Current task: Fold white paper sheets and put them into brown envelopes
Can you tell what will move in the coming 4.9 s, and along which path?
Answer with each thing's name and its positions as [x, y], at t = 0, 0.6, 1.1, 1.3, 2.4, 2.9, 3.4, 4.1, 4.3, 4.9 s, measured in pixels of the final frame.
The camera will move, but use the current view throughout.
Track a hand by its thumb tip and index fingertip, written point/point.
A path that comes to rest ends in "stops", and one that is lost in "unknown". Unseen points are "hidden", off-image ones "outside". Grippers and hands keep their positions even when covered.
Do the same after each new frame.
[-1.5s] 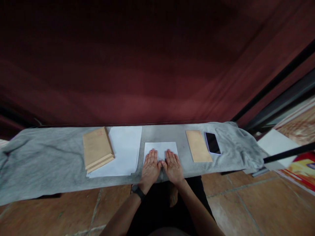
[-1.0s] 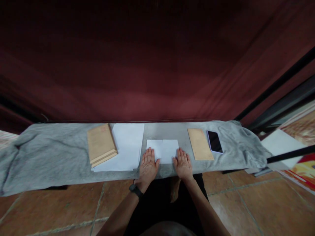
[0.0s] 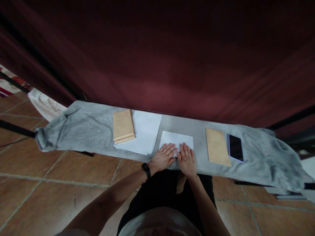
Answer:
left hand: [174, 160]/[178, 151] [179, 153]/[179, 143] [174, 144]/[173, 135] [173, 144]/[173, 135] [174, 145]/[175, 137] [177, 146]/[178, 139] [177, 147]/[179, 140] [173, 148]/[173, 139] [174, 147]/[174, 138] [172, 143]/[172, 135]
right hand: [179, 154]/[181, 145] [184, 154]/[187, 146] [184, 154]/[187, 146] [182, 148]/[183, 141] [182, 146]/[187, 138] [182, 146]/[187, 138] [182, 146]/[187, 138] [188, 147]/[192, 139] [186, 146]/[190, 138] [181, 145]/[185, 137]

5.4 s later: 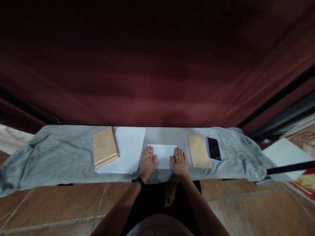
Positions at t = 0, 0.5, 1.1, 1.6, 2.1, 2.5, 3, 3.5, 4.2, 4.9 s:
left hand: [154, 157]/[151, 148] [158, 163]/[157, 153] [155, 163]/[153, 153] [158, 163]/[157, 153] [167, 160]/[166, 151] [166, 154]/[166, 146] [166, 162]/[167, 152] [166, 179]/[168, 167] [165, 183]/[167, 170] [164, 183]/[167, 170]
right hand: [172, 157]/[176, 149] [166, 162]/[167, 153] [175, 162]/[176, 153] [170, 163]/[170, 154] [167, 163]/[165, 154] [166, 163]/[165, 154] [167, 163]/[166, 155] [169, 162]/[165, 156] [162, 157]/[160, 149] [165, 161]/[164, 153]

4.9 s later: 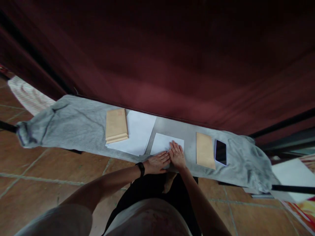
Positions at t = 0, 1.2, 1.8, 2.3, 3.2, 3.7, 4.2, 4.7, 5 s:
left hand: [167, 171]/[171, 160] [162, 157]/[166, 148] [161, 154]/[160, 143] [170, 155]/[171, 145] [168, 149]/[172, 141] [170, 148]/[170, 139] [164, 148]/[162, 139] [163, 151]/[163, 142] [171, 149]/[169, 141]
right hand: [171, 151]/[170, 144] [175, 157]/[178, 148] [176, 158]/[178, 150] [177, 159]/[179, 150] [171, 147]/[171, 141] [175, 149]/[179, 143] stops

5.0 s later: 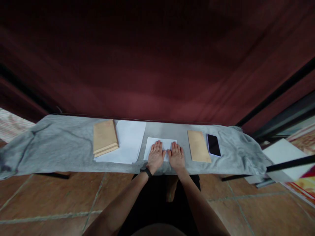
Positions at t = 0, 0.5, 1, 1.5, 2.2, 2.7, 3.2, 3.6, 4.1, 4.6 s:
left hand: [164, 151]/[162, 143] [164, 149]/[164, 141] [162, 149]/[161, 141] [160, 148]/[158, 141] [156, 161]/[157, 153] [155, 162]/[154, 152] [155, 163]/[155, 154] [154, 165]/[152, 153] [167, 166]/[166, 155] [163, 156]/[160, 146]
right hand: [170, 151]/[173, 144] [170, 151]/[173, 144] [170, 149]/[170, 143] [165, 147]/[166, 141] [165, 147]/[167, 140] [173, 151]/[175, 143] [161, 165]/[162, 155] [169, 166]/[171, 156] stops

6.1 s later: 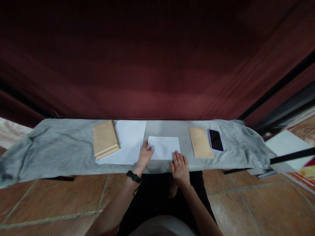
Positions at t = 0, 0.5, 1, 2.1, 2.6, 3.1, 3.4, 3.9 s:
folded white paper sheet: [164, 148] [161, 151] [160, 153] [160, 153] [161, 151] [162, 146] stops
left hand: [150, 148]/[149, 142] [150, 156]/[150, 155] unknown
right hand: [172, 164]/[173, 154] [173, 163]/[172, 153] [168, 164]/[161, 155] [178, 167]/[168, 157] [176, 163]/[169, 156] [173, 152]/[172, 154] [173, 150]/[172, 149] [174, 151]/[174, 145]

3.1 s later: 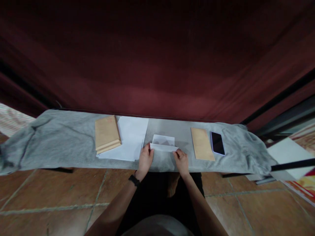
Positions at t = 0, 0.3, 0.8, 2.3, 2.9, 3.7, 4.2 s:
left hand: [153, 150]/[153, 145] [153, 148]/[152, 142] [153, 149]/[151, 142] [170, 149]/[174, 142] [167, 148]/[163, 139] [167, 155]/[170, 148] [163, 158]/[161, 147]
right hand: [175, 152]/[173, 153] [175, 150]/[174, 148] [175, 151]/[176, 145] [174, 151]/[173, 146] [172, 148]/[173, 141] [170, 150]/[170, 143] [173, 151]/[174, 143]

